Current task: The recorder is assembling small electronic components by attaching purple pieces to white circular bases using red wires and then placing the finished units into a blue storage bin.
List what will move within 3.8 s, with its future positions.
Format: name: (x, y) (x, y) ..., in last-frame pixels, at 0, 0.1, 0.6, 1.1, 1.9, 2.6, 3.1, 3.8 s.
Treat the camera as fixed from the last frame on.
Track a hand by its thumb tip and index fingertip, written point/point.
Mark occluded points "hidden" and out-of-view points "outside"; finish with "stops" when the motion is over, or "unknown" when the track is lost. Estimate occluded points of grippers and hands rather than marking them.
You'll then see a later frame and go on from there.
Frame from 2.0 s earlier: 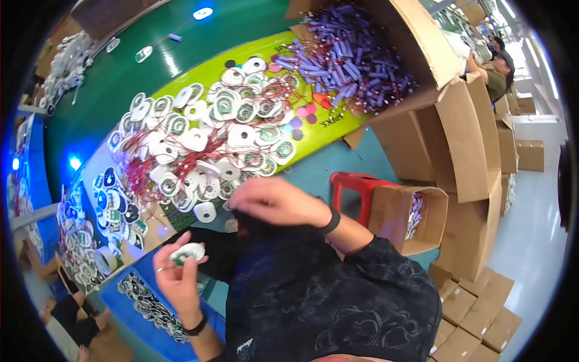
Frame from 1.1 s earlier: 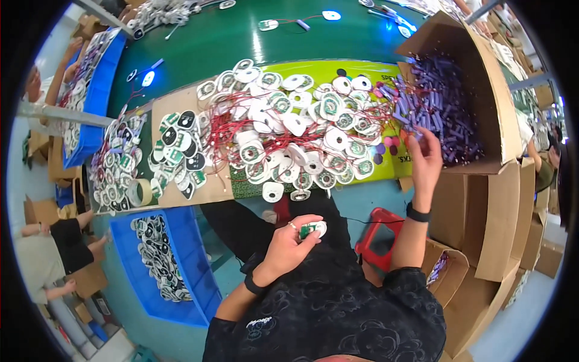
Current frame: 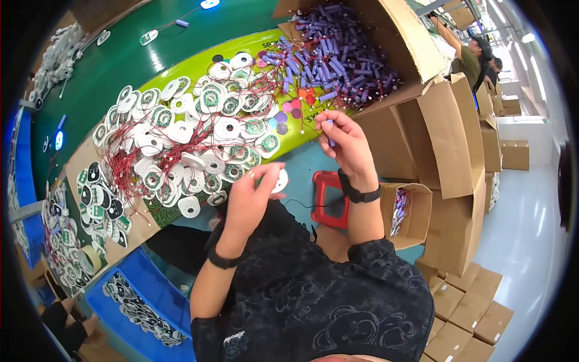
white disc with green circuit board: (278, 180) (287, 174) (286, 200) (267, 195) (231, 231) (227, 231) (214, 226) (207, 203)
purple battery with wire: (330, 133) (327, 131) (325, 147) (322, 168) hidden hidden hidden hidden
left hand: (273, 171)/(280, 167) (283, 162)/(293, 164) (289, 189)/(292, 193) (250, 181)/(269, 183) (253, 234)/(248, 227) (224, 224)/(227, 214) (209, 215)/(212, 212) (196, 207)/(193, 188)
right hand: (326, 122)/(318, 118) (321, 132)/(317, 127) (315, 172)/(320, 172) (304, 173)/(306, 175) (252, 227)/(251, 216) (242, 222)/(242, 220) (226, 214)/(220, 211) (227, 201)/(223, 197)

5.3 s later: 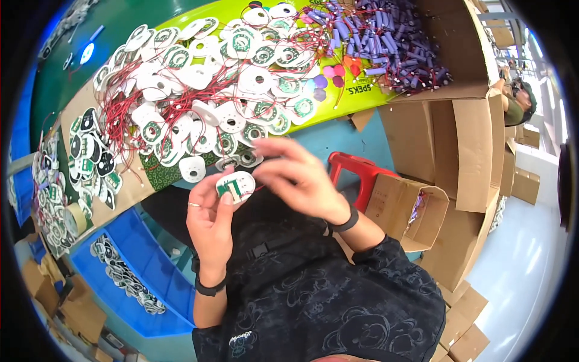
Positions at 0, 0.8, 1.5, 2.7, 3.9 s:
white disc with green circuit board: (235, 187) (272, 194) (274, 198) (285, 210) (251, 182)
white LED disc with red wire: (255, 81) (255, 81) (260, 80) (275, 141) hidden
left hand: (226, 194)/(219, 174) (266, 199)/(274, 190) (268, 200)/(275, 191) (276, 217)/(287, 207) (263, 197)/(258, 181)
right hand: (266, 179)/(259, 172) (303, 78)/(306, 74) (310, 93)/(311, 87) (389, 138)/(365, 122) (279, 189)/(274, 180)

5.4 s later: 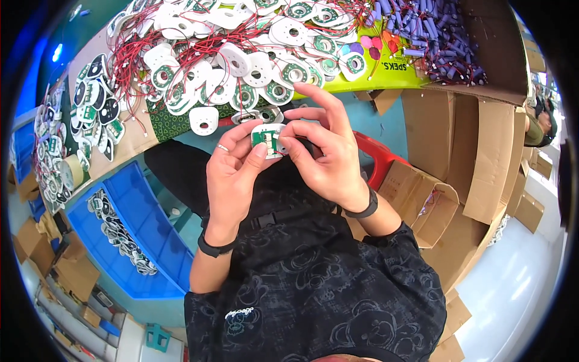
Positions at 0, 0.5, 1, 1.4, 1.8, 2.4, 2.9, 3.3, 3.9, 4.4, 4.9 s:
white disc with green circuit board: (269, 141) (264, 136) (260, 135) (258, 131) (336, 2) hidden outside stops
purple battery with wire: hidden hidden hidden hidden (296, 187) hidden outside stops
white LED disc with red wire: hidden hidden hidden hidden (332, 145) outside outside stops
white disc with green circuit board: hidden hidden hidden hidden hidden hidden hidden hidden (85, 155) (181, 153) (250, 162)
right hand: (284, 142)/(287, 136) (282, 136)/(281, 131) (279, 133)/(275, 129) (275, 131)/(272, 124) (422, 114)/(439, 76) (291, 153)/(283, 147) (279, 147)/(272, 140) (249, 177)/(241, 171) (242, 183)/(235, 178) (209, 154)/(199, 137) (335, 108)/(328, 95)

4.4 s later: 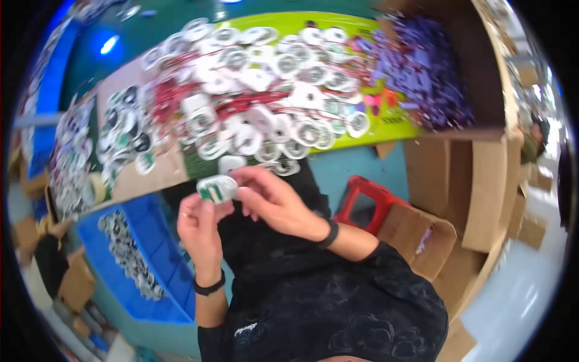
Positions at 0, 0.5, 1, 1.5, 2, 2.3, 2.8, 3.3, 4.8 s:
white disc with green circuit board: (217, 189) (273, 204) (296, 214) (296, 214) (296, 211) (296, 213) (301, 211) (305, 217) (275, 189)
white LED disc with red wire: hidden hidden hidden (368, 97) (405, 90) (404, 81) (429, 23) (411, 70) hidden
left hand: (205, 202)/(205, 192) (273, 205)/(271, 188) (297, 215)/(296, 198) (298, 215)/(297, 198) (298, 212)/(298, 196) (298, 212)/(298, 197) (304, 212)/(305, 195) (307, 216)/(310, 200) (278, 200)/(280, 192)
right hand: (243, 195)/(235, 179) (347, 164)/(343, 153) (388, 141)/(386, 134) (492, 78)/(492, 70) (452, 23)/(453, 19) (463, 21)/(462, 15) unknown

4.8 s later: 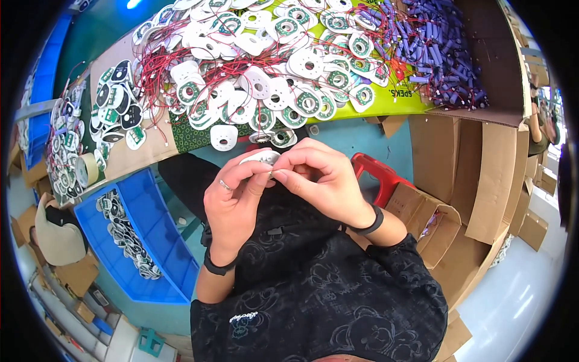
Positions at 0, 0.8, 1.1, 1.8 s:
left hand: (266, 173)/(267, 164) (255, 158)/(252, 135) stops
right hand: (281, 177)/(278, 169) (281, 161)/(281, 155) (282, 157)/(281, 151) (280, 152)/(272, 150)

